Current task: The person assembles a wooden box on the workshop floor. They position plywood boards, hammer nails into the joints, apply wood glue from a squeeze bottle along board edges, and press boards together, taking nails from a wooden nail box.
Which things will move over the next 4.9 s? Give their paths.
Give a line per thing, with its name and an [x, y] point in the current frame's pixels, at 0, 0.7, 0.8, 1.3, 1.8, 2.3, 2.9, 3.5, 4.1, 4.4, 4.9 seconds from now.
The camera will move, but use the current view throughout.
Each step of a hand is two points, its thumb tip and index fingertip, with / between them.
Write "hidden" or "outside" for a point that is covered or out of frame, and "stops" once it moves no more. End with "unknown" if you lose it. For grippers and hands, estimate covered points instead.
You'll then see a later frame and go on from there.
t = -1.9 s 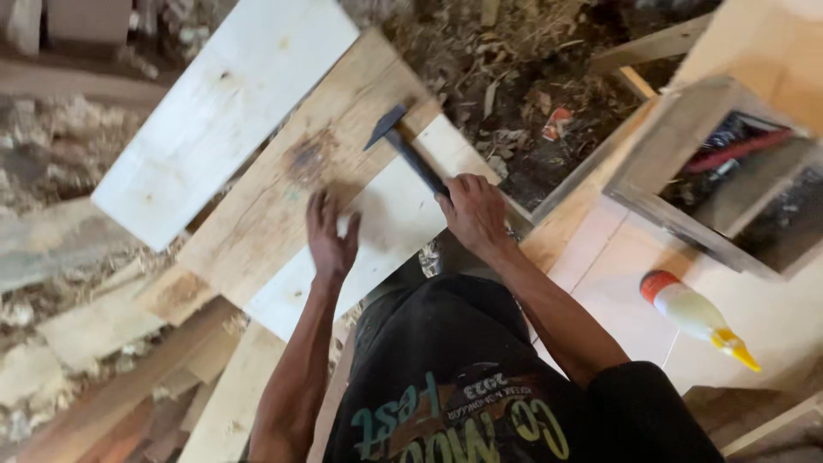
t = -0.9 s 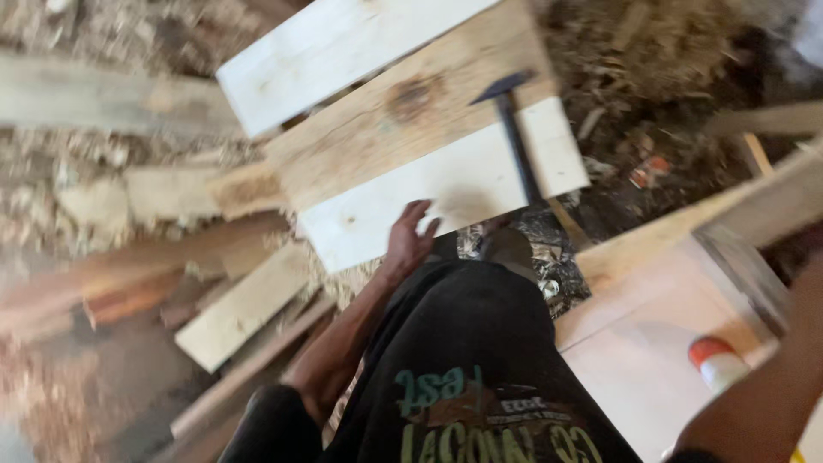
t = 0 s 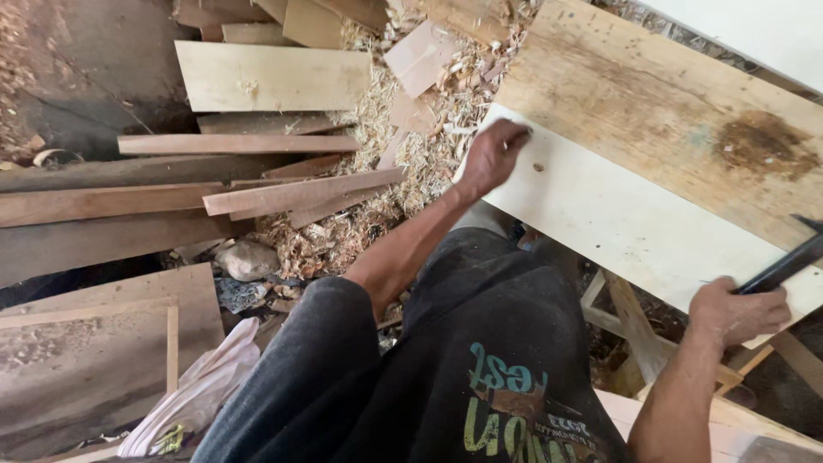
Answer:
black-handled hammer: [787, 266] [660, 170] [634, 146] [567, 124] [630, 137] [556, 132] [566, 134] [540, 135] [539, 140] [548, 145] [697, 264]
left hand: [531, 140]/[534, 133] [523, 115]/[528, 106] [523, 120]/[528, 109] [528, 122]/[532, 110] [519, 97]/[515, 94] [522, 95]/[522, 88] [521, 96]/[522, 87] [522, 94]/[523, 92] [524, 92]/[524, 88] [518, 88]/[515, 84] [523, 31]/[507, 24]
right hand: [737, 289]/[785, 290] [631, 215]/[633, 217] [610, 195]/[617, 201] [555, 167]/[571, 169] [586, 178]/[599, 176] [553, 169]/[564, 179] [556, 171]/[570, 177] [546, 179]/[563, 184] [543, 183]/[562, 192] [553, 188]/[571, 194] [700, 282]/[718, 295]

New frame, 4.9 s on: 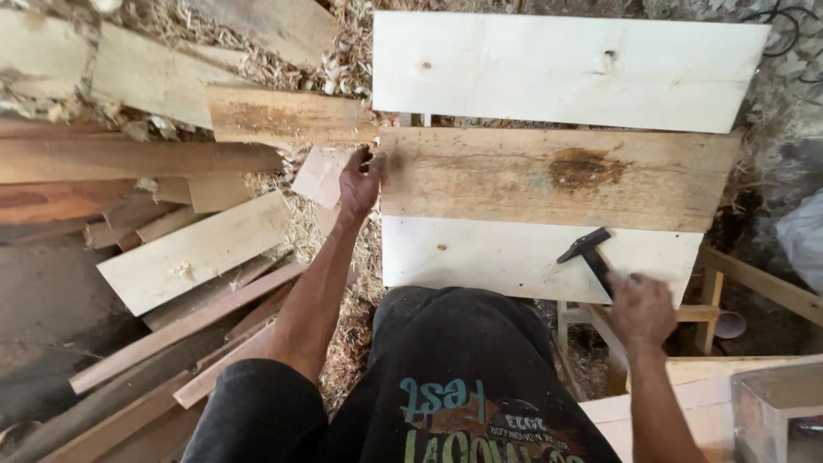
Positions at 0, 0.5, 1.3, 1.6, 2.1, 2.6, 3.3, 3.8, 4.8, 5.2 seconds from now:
white wooden board: [563, 71] [534, 78] [579, 177] [563, 174] [556, 166] [590, 184] [590, 184] [590, 184] [580, 219] [579, 221]
glue squeeze bottle with yellow nozzle: hidden hidden outside outside outside [684, 459] [585, 314] [662, 258] outside outside
left hand: [381, 156]/[369, 149] [388, 81]/[378, 82] [372, 156]/[363, 178] [364, 165]/[365, 169] [372, 182]/[357, 158] [395, 219]/[384, 220] [653, 330]/[661, 316] [376, 194]/[371, 173] [405, 244]/[401, 222] [399, 252]/[401, 228]
right hand: [613, 274]/[633, 277] [694, 106]/[702, 110] [767, 203]/[751, 202] [576, 285]/[573, 281] [676, 430]/[661, 459] [697, 439]/outside [566, 350]/[588, 320] [623, 292]/[679, 275] [812, 291]/outside [818, 284]/outside

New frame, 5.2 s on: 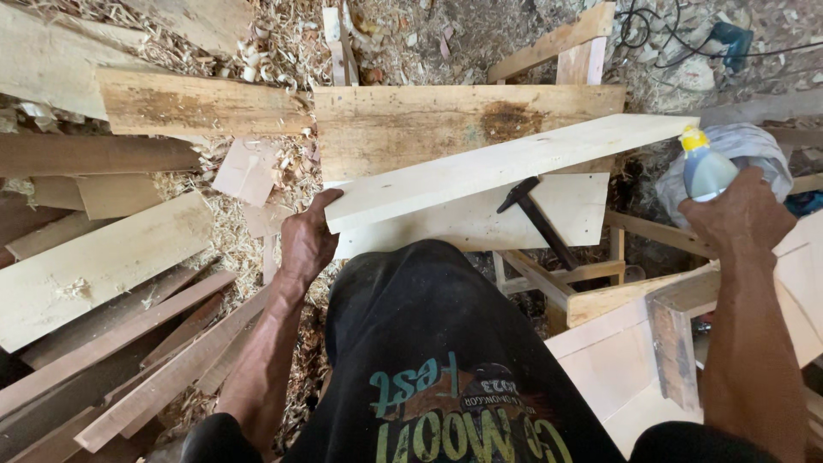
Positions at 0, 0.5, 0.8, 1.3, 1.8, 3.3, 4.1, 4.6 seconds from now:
white wooden board: [505, 166] [505, 167] [506, 168] [507, 168] [508, 167] [508, 165] [492, 171] [487, 175]
glue squeeze bottle with yellow nozzle: [707, 171] [703, 173] [686, 177] [648, 189] [612, 201] [503, 233] [444, 249] [412, 252]
left hand: [338, 220]/[338, 193] [338, 222]/[340, 196] [338, 229]/[343, 197] [341, 222]/[345, 198] [341, 225]/[348, 198] [349, 222]/[352, 197] [353, 226]/[356, 198] [355, 226]/[357, 197]
right hand: [689, 208]/[743, 186] [686, 212]/[733, 198] [672, 212]/[726, 193] [612, 225]/[677, 210] [595, 234]/[637, 216] [485, 268]/[515, 239] [424, 281]/[451, 255] [400, 275]/[418, 248]

